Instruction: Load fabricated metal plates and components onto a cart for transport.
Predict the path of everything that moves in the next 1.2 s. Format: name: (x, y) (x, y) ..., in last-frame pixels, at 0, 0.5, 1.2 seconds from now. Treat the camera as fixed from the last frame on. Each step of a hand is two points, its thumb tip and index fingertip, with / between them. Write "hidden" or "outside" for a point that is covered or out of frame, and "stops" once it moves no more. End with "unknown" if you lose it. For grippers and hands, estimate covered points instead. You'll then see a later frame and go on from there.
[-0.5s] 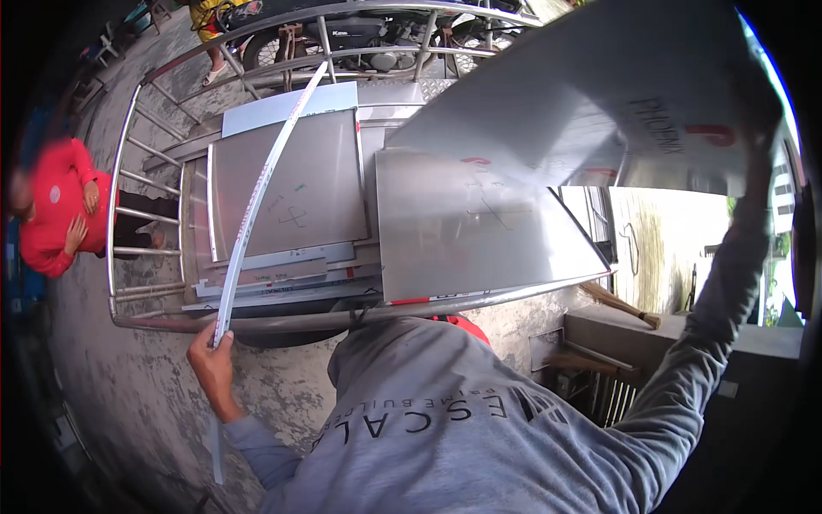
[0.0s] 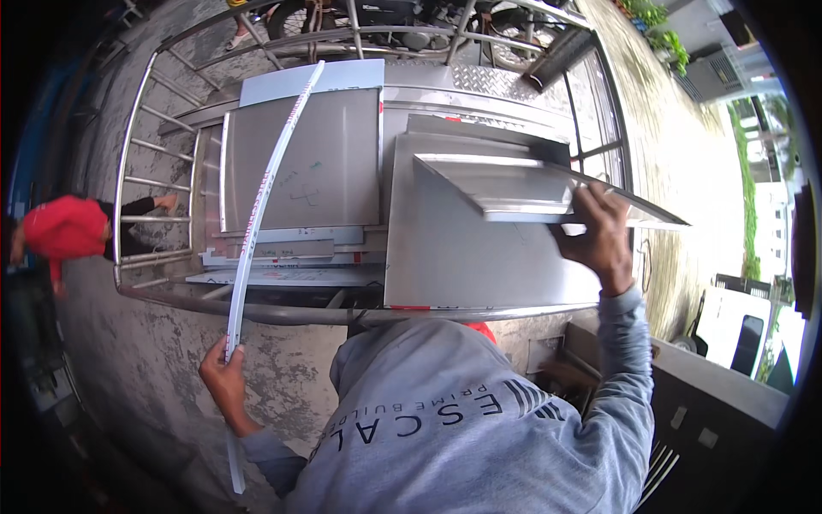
stainless steel panel with folded edges: (533, 190) (471, 203) (408, 227)
left hand: (238, 347)/(226, 333) (217, 314)/(209, 301) (178, 281)/(177, 264)
right hand: (557, 210)/(576, 206) (443, 273)/(465, 260) (430, 135)/(413, 96)

